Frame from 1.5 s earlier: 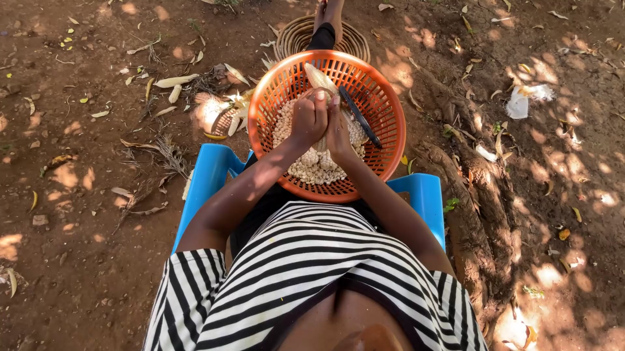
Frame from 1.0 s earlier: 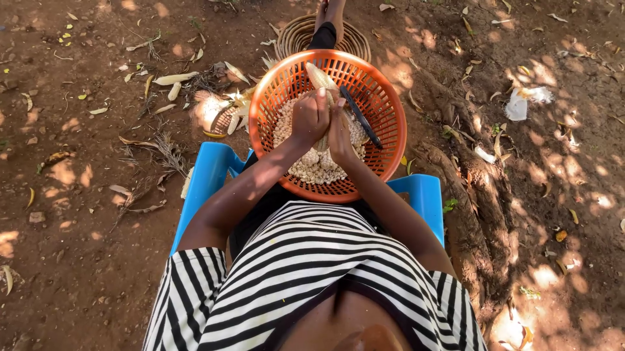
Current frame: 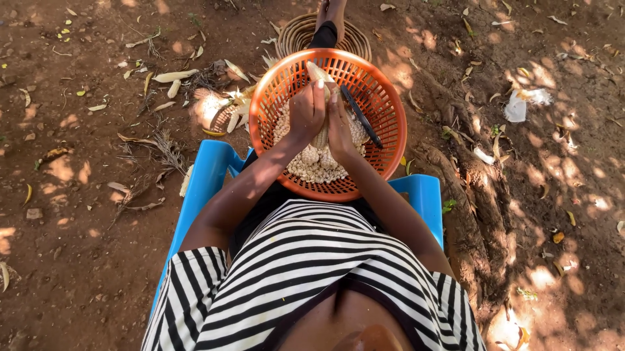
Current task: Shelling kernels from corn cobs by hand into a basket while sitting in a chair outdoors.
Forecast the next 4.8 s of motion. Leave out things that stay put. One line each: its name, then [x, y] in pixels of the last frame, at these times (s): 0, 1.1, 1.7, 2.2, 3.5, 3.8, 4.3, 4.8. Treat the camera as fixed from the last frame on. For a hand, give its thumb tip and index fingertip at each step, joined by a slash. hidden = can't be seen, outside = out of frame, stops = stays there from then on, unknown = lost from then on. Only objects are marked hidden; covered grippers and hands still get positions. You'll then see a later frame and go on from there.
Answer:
pale corn cob with kernels: [321, 119] [320, 114] [312, 107] [301, 100] [291, 92] stops
left hand: [319, 84]/[327, 98] [311, 85]/[320, 99] [296, 73]/[314, 80] [273, 62]/[297, 72] [252, 64]/[273, 65] [254, 69]/[271, 76] [253, 64]/[272, 70] [249, 65]/[270, 70]
right hand: [336, 96]/[331, 81] [328, 103]/[318, 95] [323, 100]/[318, 90] [322, 107]/[322, 99] [329, 102]/[303, 102] [322, 104]/[309, 109] [338, 96]/[313, 96] [336, 98]/[303, 104]

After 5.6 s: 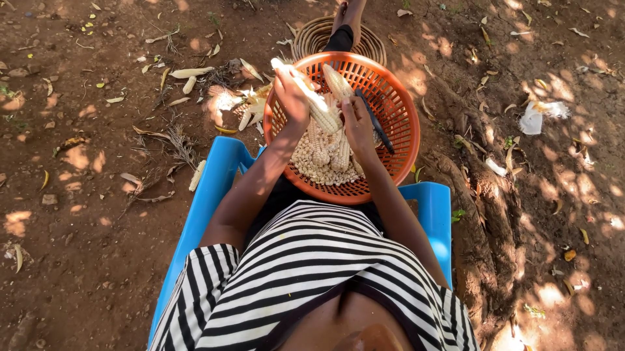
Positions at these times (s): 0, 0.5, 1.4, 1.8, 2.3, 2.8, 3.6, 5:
pale corn cob with kernels: [312, 101] [321, 110] [312, 111] [326, 120] [340, 127] [339, 127] [349, 118] [344, 119]
left hand: [279, 69]/[295, 69] [293, 67]/[314, 78] [291, 67]/[311, 82] [329, 71]/[340, 86] [353, 91]/[345, 93] [353, 90]/[346, 93] [344, 80]/[334, 107] [354, 75]/[360, 94]
right hand: [349, 97]/[338, 107] [341, 102]/[330, 100] [328, 103]/[321, 104] [331, 95]/[322, 88] [340, 97]/[327, 90] [344, 98]/[329, 89] [360, 94]/[365, 92] [367, 89]/[358, 76]

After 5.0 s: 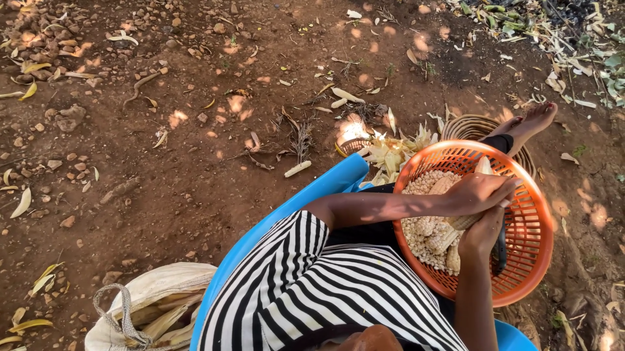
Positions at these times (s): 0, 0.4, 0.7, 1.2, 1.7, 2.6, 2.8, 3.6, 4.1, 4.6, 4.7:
pale corn cob with kernels: [473, 214] [495, 216] [482, 212] [483, 216] [484, 209] [487, 201] [485, 205] [479, 191] stops
left hand: [516, 186]/[506, 203] [546, 205]/[521, 211] [530, 176]/[520, 199] [526, 183]/[515, 204] [514, 174]/[499, 185] [505, 161]/[508, 181] [508, 165]/[508, 187] [486, 142]/[490, 161] [488, 147]/[493, 166] [481, 143]/[485, 163] [483, 141]/[487, 161]
right hand: [515, 204]/[509, 187] [523, 204]/[517, 187] [511, 200]/[506, 187] [511, 200]/[499, 189] [510, 194]/[501, 181] [514, 203]/[508, 187] [518, 206]/[506, 190] [505, 206]/[496, 200] [508, 208]/[482, 196] [501, 208]/[477, 200] [508, 208]/[482, 196]

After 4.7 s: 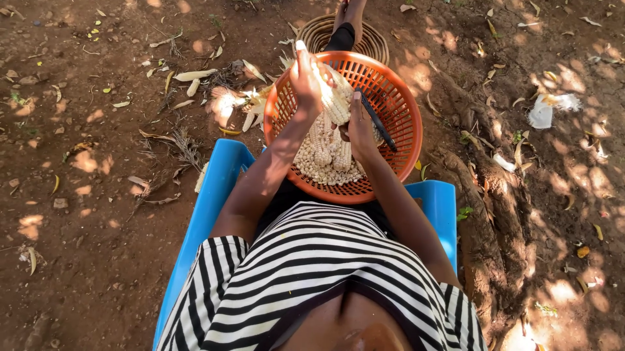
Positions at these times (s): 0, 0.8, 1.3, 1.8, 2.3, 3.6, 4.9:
pale corn cob with kernels: [331, 98] [323, 90] [325, 93] [333, 106] [332, 103] [350, 92] [364, 120]
left hand: [300, 48]/[316, 64] [286, 49]/[303, 67] [289, 49]/[307, 67] [324, 55]/[336, 79] [318, 51]/[332, 74] [267, 109]/[276, 109] [252, 90]/[250, 71]
right hand: [356, 95]/[336, 97] [356, 99]/[332, 106] [356, 96]/[344, 97] [343, 97]/[334, 94] [345, 97]/[343, 91] [339, 99]/[348, 93] [355, 136]/[361, 116]

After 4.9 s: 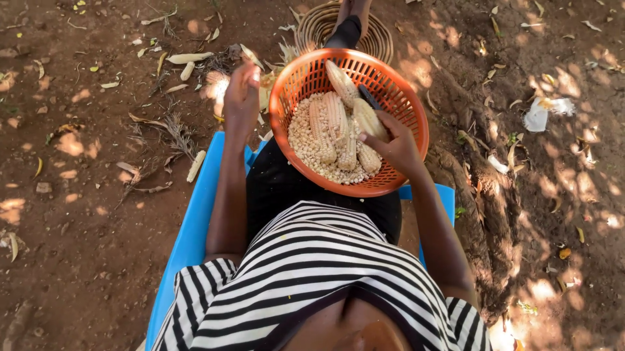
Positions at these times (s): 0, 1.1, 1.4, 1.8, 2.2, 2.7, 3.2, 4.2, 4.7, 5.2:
pale corn cob with kernels: [369, 121] [334, 81] [340, 88] [335, 82] [333, 80] [333, 78] [332, 81] [337, 88] [325, 84] [343, 106]
orange plastic basket: [349, 123] [346, 123] [345, 123] [346, 124] [345, 123] [348, 123] [347, 122] [343, 138] stops
left hand: [254, 83]/[253, 62] [337, 79]/[328, 65] [350, 88]/[340, 80] [343, 78]/[334, 67] [339, 73]/[334, 65] [338, 74]/[331, 66] [337, 75]/[326, 70] [345, 70]/[329, 61] [322, 70]/[332, 60] [344, 100]/[342, 74]
right hand: [360, 137]/[366, 116] [368, 211]/[356, 202] [375, 179]/[372, 172] [284, 198]/[268, 187] [292, 166]/[289, 159] [294, 175]/[295, 176] [335, 170]/[322, 150] [345, 182]/[346, 176] [347, 78]/[328, 79] [355, 90]/[348, 84]

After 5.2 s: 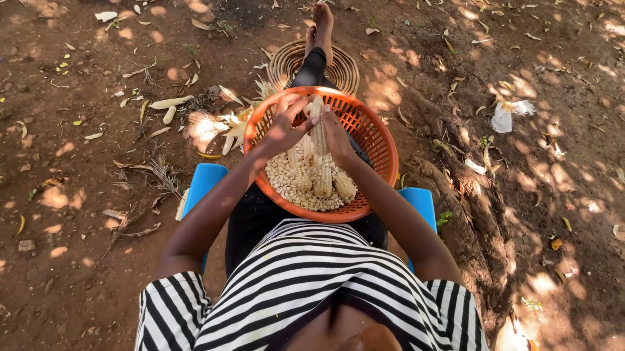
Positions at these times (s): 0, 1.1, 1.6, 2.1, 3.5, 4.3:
pale corn cob with kernels: [317, 125] [317, 124] [309, 118] [311, 120] [301, 115] [302, 114]
left hand: [316, 119]/[312, 97] [320, 132]/[318, 99] [309, 125]/[306, 97] [317, 124]/[312, 97] [305, 112]/[304, 102] [298, 108]/[294, 100]
right hand: [326, 110]/[320, 105] [325, 106]/[316, 102] [317, 109]/[305, 111] [320, 109]/[316, 102] [316, 112]/[306, 115] [320, 107]/[307, 112]

